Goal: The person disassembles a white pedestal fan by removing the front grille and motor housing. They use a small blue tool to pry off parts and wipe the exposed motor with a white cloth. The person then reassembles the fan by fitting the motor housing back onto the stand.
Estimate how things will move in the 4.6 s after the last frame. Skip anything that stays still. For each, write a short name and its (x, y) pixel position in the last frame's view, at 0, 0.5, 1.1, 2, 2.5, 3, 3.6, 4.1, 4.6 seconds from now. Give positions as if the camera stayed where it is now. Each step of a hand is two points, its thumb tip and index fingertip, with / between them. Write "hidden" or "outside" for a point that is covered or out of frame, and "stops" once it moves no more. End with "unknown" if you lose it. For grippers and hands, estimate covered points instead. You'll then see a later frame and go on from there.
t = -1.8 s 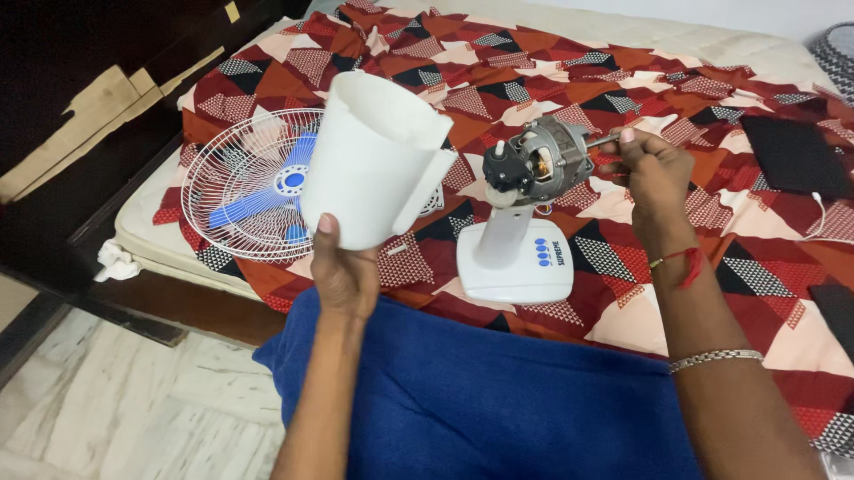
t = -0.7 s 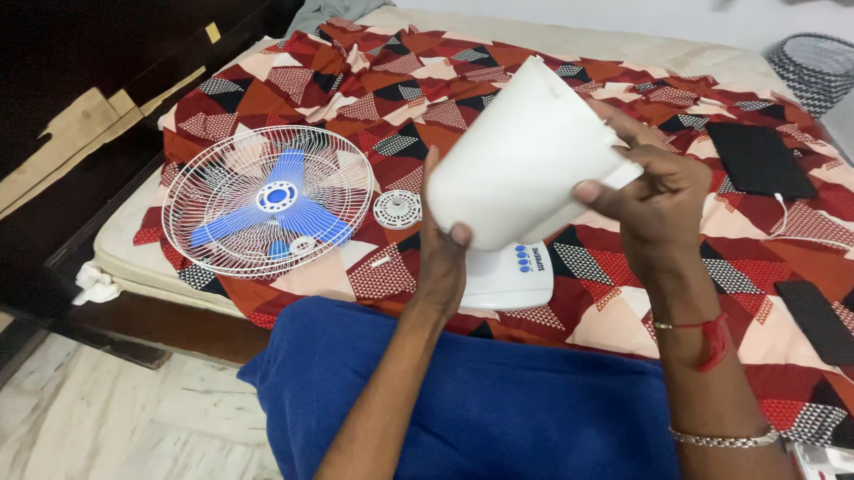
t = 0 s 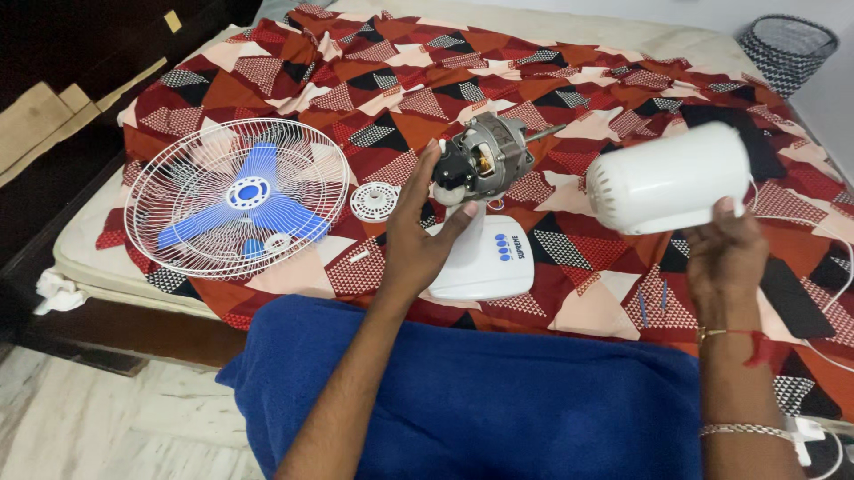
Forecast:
white plastic motor housing: (669, 179) (630, 217) (527, 294) (343, 225) (382, 240) (376, 219) (368, 211) (410, 146) (416, 166)
left hand: (477, 208)/(435, 145) (477, 219)/(422, 151) (493, 285)/(420, 214) (374, 264)/(317, 220) (363, 252)/(388, 211) (391, 260)/(380, 201) (379, 234)/(370, 232) (389, 165)/(391, 166) (402, 179)/(388, 153)
right hand: (723, 202)/(717, 186) (677, 230)/(673, 228) (586, 265)/(573, 256) (461, 207)/(535, 155) (473, 198)/(523, 112) (484, 198)/(524, 116) (483, 201)/(529, 119) (485, 200)/(529, 120) (480, 194)/(524, 117)

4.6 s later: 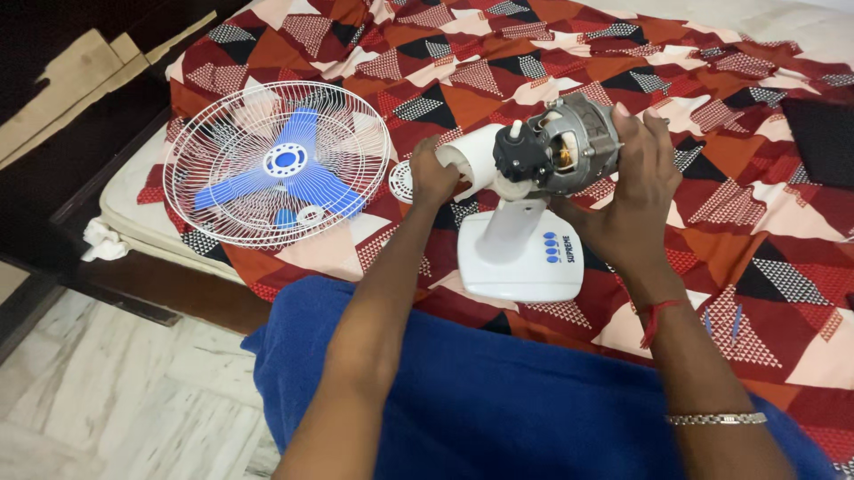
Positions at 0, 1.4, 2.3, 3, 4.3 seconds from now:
white plastic motor housing: (471, 157) (511, 202) stops
white fan stand with exposed motor: (528, 203) (534, 203) (532, 213) (533, 210) (522, 220)
small blue pry tool: (709, 324) (709, 324) (709, 324) (729, 324) hidden
left hand: (449, 164)/(436, 135) (541, 211)/(519, 177) (500, 132)/(502, 97) (476, 131)/(493, 102) (509, 160)/(503, 118)
right hand: (545, 198)/(618, 112) (583, 238)/(651, 177) (727, 288)/(739, 283) (712, 325)/(717, 323) (527, 106)/(516, 90)

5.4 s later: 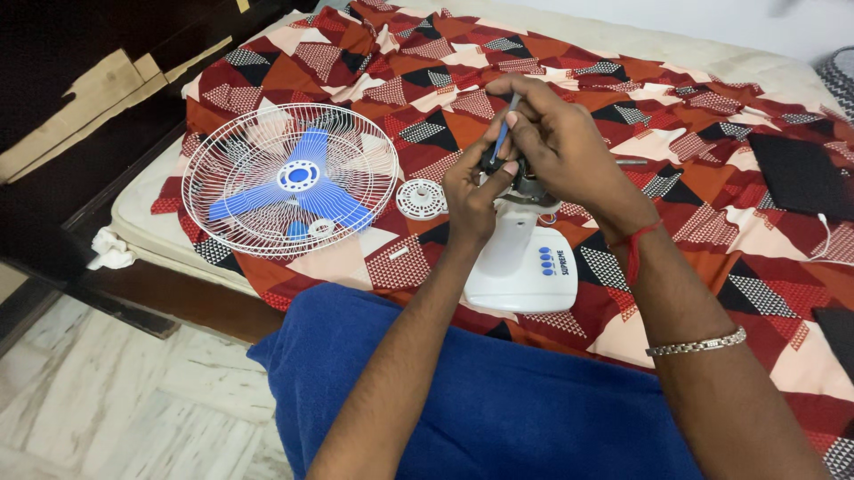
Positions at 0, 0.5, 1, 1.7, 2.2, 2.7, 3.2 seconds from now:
left hand: (510, 169)/(503, 126) (514, 170)/(506, 134) (512, 170)/(508, 142) (522, 171)/(516, 134) stops
right hand: (508, 119)/(491, 88) (495, 125)/(479, 90) (502, 115)/(492, 108) (495, 120)/(498, 99) (512, 109)/(524, 117) (530, 103)/(528, 81) (527, 111)/(519, 103)

